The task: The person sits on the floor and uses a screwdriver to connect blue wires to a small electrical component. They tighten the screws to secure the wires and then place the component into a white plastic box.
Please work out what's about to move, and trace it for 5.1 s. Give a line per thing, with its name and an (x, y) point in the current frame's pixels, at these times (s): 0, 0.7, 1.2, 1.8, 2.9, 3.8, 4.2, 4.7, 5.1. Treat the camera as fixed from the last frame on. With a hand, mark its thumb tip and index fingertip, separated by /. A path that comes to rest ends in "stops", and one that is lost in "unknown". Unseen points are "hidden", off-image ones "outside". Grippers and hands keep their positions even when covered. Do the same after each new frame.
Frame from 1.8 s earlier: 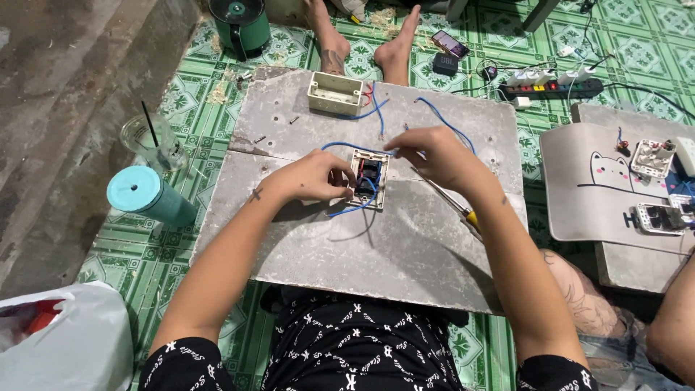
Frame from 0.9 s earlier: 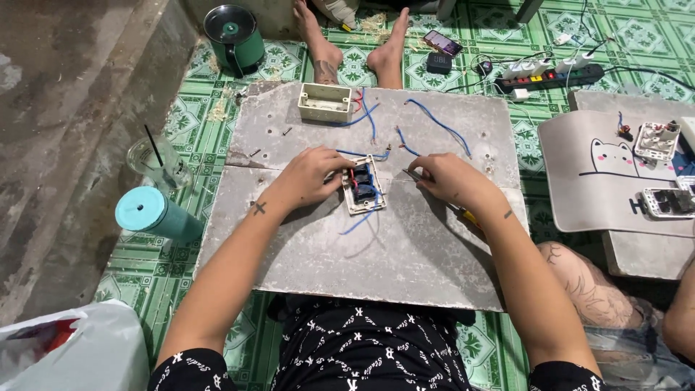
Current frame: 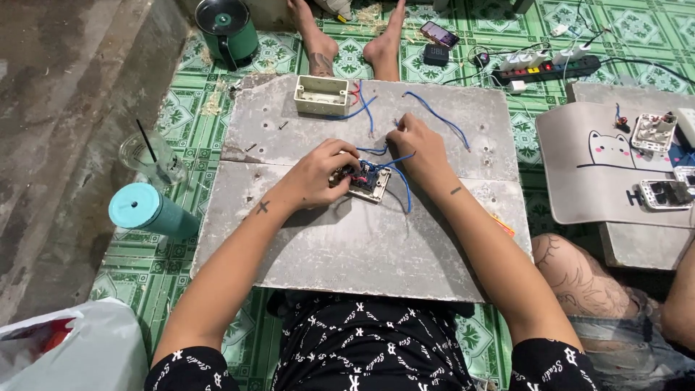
switch panel with attached blue wires: (365, 179) (368, 183) (371, 182) (365, 183) (364, 161) (359, 155) (359, 155) (366, 162) (368, 168)
red and yellow screwdriver: (494, 218) (494, 218) (494, 218) (494, 218) (494, 218) (459, 205) (470, 194) (497, 207) (472, 203)
left hand: (348, 179)/(356, 171) (368, 182)/(366, 180) (369, 182)/(367, 179) (367, 189)/(370, 176) (370, 172)/(367, 164) (364, 164)/(356, 156) (361, 167)/(354, 158) (367, 173)/(362, 163) (368, 182)/(365, 171)
right hand: (393, 143)/(389, 142) (398, 175)/(401, 167) (381, 190)/(383, 184) (378, 189)/(380, 184) (386, 163)/(381, 165) (473, 223)/(470, 203) (486, 208)/(496, 194) (537, 234)/(584, 229) (503, 220)/(543, 221)

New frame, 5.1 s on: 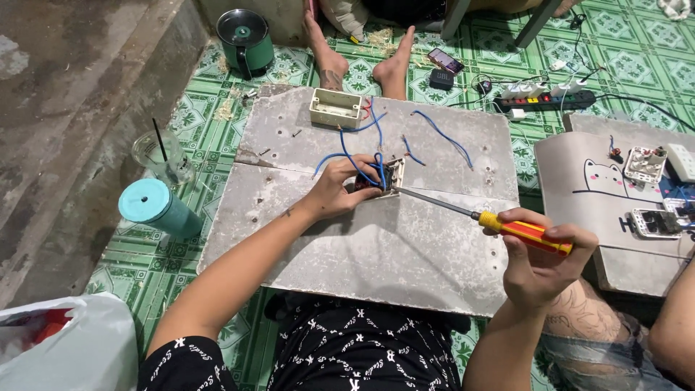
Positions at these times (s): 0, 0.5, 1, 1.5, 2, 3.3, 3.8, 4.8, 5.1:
right hand: (510, 234)/(548, 237) (503, 233)/(538, 236) (501, 234)/(535, 235) (505, 231)/(540, 232) (502, 225)/(534, 225) (504, 225)/(538, 221) (504, 223)/(539, 217) (506, 210)/(536, 202) (509, 214)/(546, 200)

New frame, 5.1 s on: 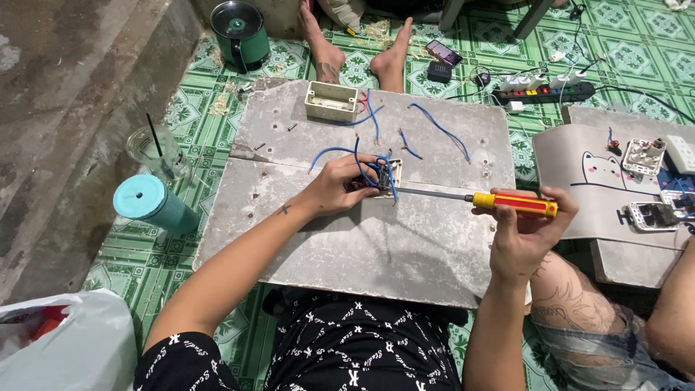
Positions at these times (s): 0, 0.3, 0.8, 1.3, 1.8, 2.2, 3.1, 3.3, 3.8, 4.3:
switch panel with attached blue wires: (377, 178) (375, 177) (373, 186) (375, 194) stops
red and yellow screwdriver: (476, 199) (473, 198) (462, 217) (446, 237) (442, 237) stops
right hand: (506, 206)/(544, 192) (500, 202)/(537, 185) (484, 230)/(506, 218) (462, 260)/(474, 241) (454, 260)/(467, 239) (458, 263)/(469, 245) (454, 261)/(464, 247) (449, 261)/(465, 250) (455, 257)/(461, 249) (454, 252)/(454, 247)

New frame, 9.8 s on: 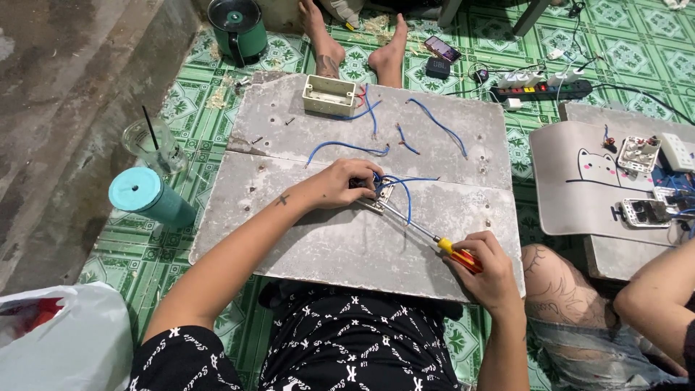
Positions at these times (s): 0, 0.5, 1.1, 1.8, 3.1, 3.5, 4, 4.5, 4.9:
red and yellow screwdriver: (433, 237) (432, 236) (432, 236) (433, 235) (442, 237) (444, 237) (457, 230) (454, 211) hidden
left hand: (375, 194)/(371, 194) (375, 194)/(372, 193) (375, 194)/(370, 192) (375, 195)/(370, 193) (370, 194)/(373, 190) (369, 185)/(372, 185) (364, 169)/(367, 166) (361, 150)/(365, 156) (373, 164)/(366, 165)
right hand: (446, 258)/(453, 245) (446, 258)/(449, 242) (446, 256)/(449, 241) (443, 255)/(444, 240) (454, 264)/(453, 240) (456, 263)/(455, 239) (459, 252)/(467, 234) (443, 223)/(452, 194) (373, 179)/(384, 172)

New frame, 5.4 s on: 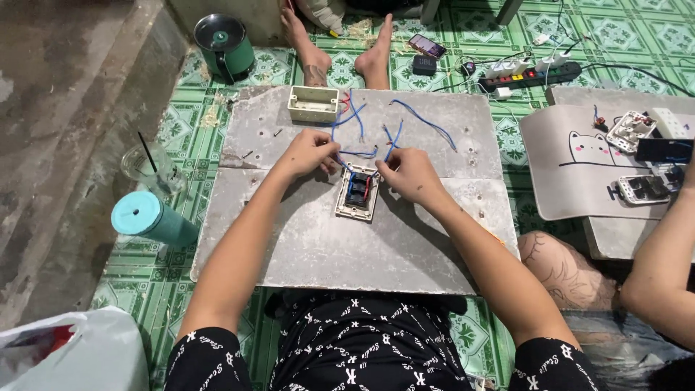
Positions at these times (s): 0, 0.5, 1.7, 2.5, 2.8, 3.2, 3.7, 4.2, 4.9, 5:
white plastic box: (314, 104) (314, 104) (314, 104) (314, 104) (314, 104) (314, 104) (314, 104) (316, 104) (314, 124) (315, 125)
left hand: (341, 149)/(337, 158) (328, 133)/(331, 149) (354, 149)/(352, 159) (355, 150)/(354, 158) (357, 154)/(356, 160) (355, 156)/(354, 160) (356, 156)/(359, 160) (316, 136)/(312, 106) (327, 137)/(319, 131) (338, 134)/(334, 132)
right hand: (379, 165)/(386, 173) (394, 156)/(401, 179) (376, 165)/(379, 160) (376, 169)/(377, 160) (373, 172)/(373, 165) (372, 171)/(374, 166) (371, 173)/(376, 172) (374, 176)/(379, 178) (377, 172)/(377, 164) (377, 172)/(377, 163)

